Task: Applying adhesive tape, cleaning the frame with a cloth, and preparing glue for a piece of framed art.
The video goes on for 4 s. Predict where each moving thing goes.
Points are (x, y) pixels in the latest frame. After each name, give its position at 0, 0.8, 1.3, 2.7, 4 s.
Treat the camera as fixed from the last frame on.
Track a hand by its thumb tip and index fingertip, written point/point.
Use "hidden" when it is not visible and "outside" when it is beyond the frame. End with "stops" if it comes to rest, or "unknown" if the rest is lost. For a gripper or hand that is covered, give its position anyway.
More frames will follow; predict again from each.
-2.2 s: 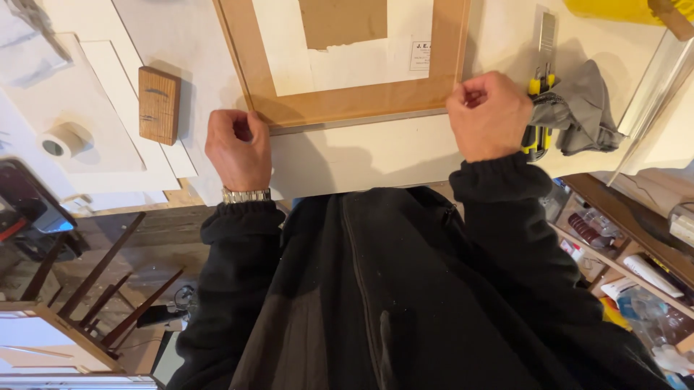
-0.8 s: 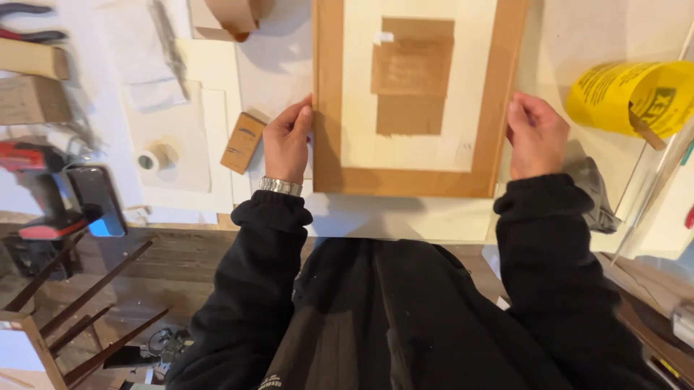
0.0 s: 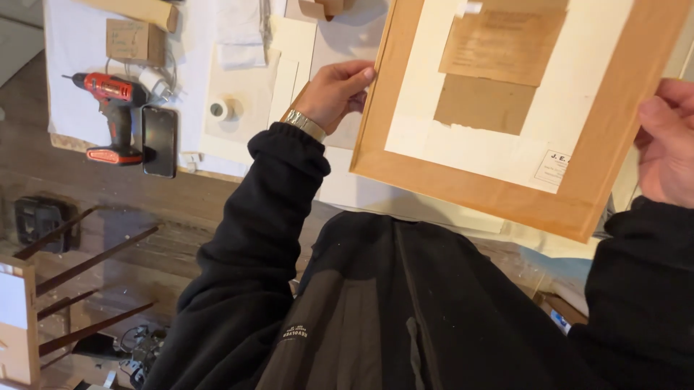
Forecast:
wooden framed portrait print: (501, 65) (463, 76) (426, 98) (455, 91) (450, 114)
left hand: (369, 70)/(381, 70) (334, 86)/(341, 74) (306, 108)/(310, 95) (339, 106)/(347, 87) (344, 92)/(357, 90)
right hand: (642, 101)/(626, 97) (567, 128)/(572, 108) (530, 139)/(536, 121) (582, 145)/(594, 121) (560, 135)/(551, 120)

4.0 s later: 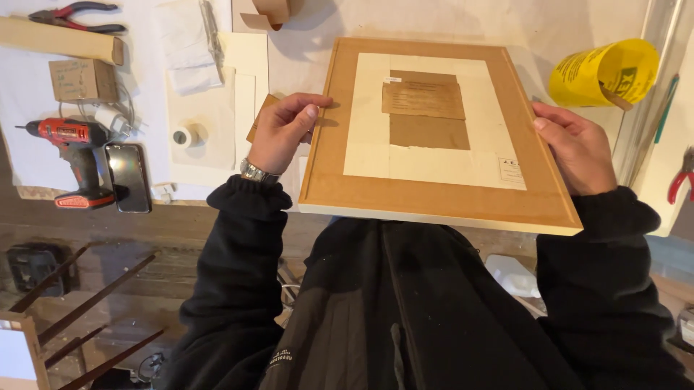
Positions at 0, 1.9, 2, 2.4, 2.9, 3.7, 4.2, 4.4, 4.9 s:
wooden framed portrait print: (427, 117) (414, 81) (414, 80) (478, 166) (413, 72) (528, 101) (557, 100) (581, 87) (398, 104)
right hand: (541, 124)/(531, 109) (487, 176)/(470, 163) (470, 186)/(452, 173) (427, 128)/(409, 119) (505, 122)/(513, 97) (472, 114)/(446, 102) (432, 93)/(398, 95) (451, 80)/(412, 79) (463, 126)/(471, 116)

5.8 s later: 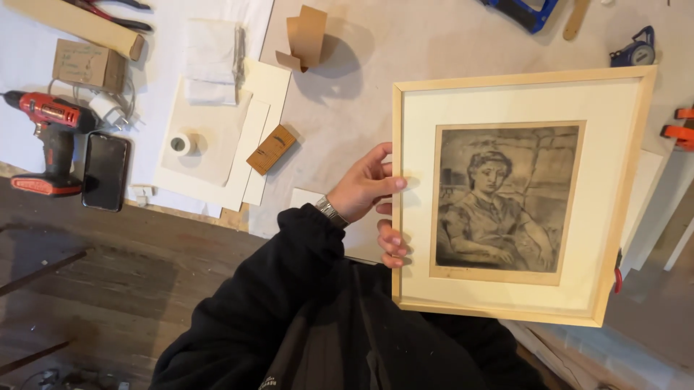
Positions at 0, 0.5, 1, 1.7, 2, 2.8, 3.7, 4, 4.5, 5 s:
wooden framed portrait print: (507, 197) (493, 185) (433, 147) (429, 144) (427, 150) (433, 124) stops
long white board strip: (363, 236) (363, 236) (363, 236) (363, 236) (363, 236) (363, 236) (363, 236) (363, 236) (419, 251) (443, 251)
left hand: (402, 179)/(409, 150) (391, 161)/(397, 128) (348, 122)/(361, 113) (337, 123)/(350, 109) (333, 120)/(344, 105) (340, 234)/(332, 187) (340, 205)/(336, 193) (337, 263)/(343, 195) (331, 251)/(343, 206) (335, 286)/(352, 211)
right hand: (415, 207)/(375, 210) (481, 211)/(446, 204) (505, 207)/(492, 196) (502, 198)/(495, 185) (497, 196)/(496, 180) (467, 251)/(489, 218) (470, 237)/(482, 223) (460, 276)/(481, 230) (476, 253)/(497, 239) (533, 257)/(530, 247)

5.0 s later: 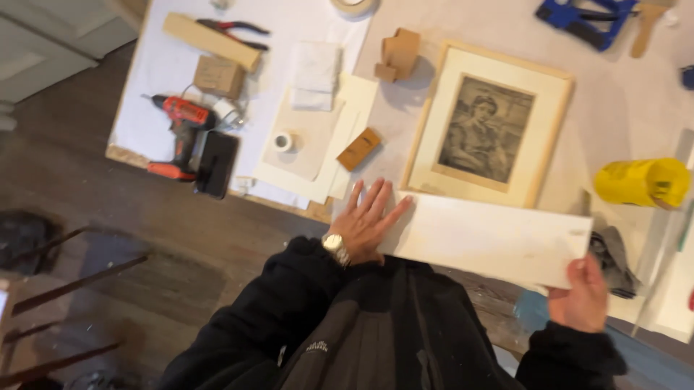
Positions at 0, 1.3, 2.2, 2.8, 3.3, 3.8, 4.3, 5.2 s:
long white board strip: (488, 238) (136, 108) (149, 87) stops
left hand: (382, 266)/(406, 195) (148, 187)/(98, 157) (381, 150)/(384, 147) (386, 121)/(406, 124) (371, 154)/(386, 160) (373, 165)/(376, 169) (379, 171)/(379, 172) (372, 163)/(372, 165)
right hand: (575, 259)/(572, 249) (440, 276)/(431, 274) (531, 216)/(542, 207) (531, 215)/(541, 199) (512, 236)/(536, 212) (512, 230)/(530, 209) (510, 227)/(532, 209) (509, 225)/(524, 214)

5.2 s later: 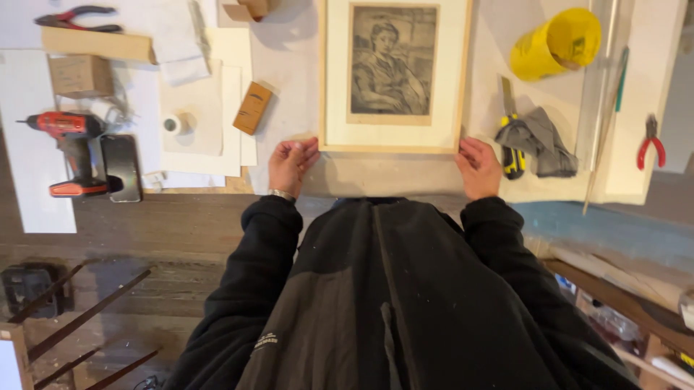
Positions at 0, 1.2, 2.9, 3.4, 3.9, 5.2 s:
wooden framed portrait print: (393, 62) (439, 137) stops
white glue bottle with brown nozzle: hidden hidden hidden outside outside (426, 282)
left hand: (297, 143)/(298, 145) (272, 130)/(276, 138) (404, 185)/(407, 187) unknown
right hand: (456, 155)/(468, 138) (435, 151)/(444, 137) (673, 330)/(673, 323) outside outside (477, 257)/(467, 253)

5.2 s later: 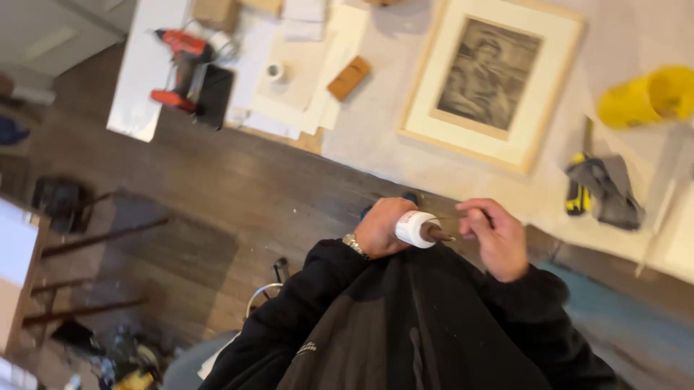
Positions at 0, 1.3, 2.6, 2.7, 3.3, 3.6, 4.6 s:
white glue bottle with brown nozzle: (414, 229) (375, 165) (367, 147) (366, 146) (151, 166) (75, 194) (84, 148)
left hand: (420, 242)/(419, 220) (381, 189)/(380, 142) (373, 179)/(375, 126) (374, 179)/(376, 126) (181, 168)/(141, 162) (114, 189)/(80, 164) (106, 140)/(104, 120)
right hand: (472, 210)/(462, 207) (380, 210)/(376, 190) (389, 203)/(383, 170) (391, 202)/(385, 170) (362, 198)/(349, 179) (348, 182)/(340, 164) (313, 182)/(308, 165)

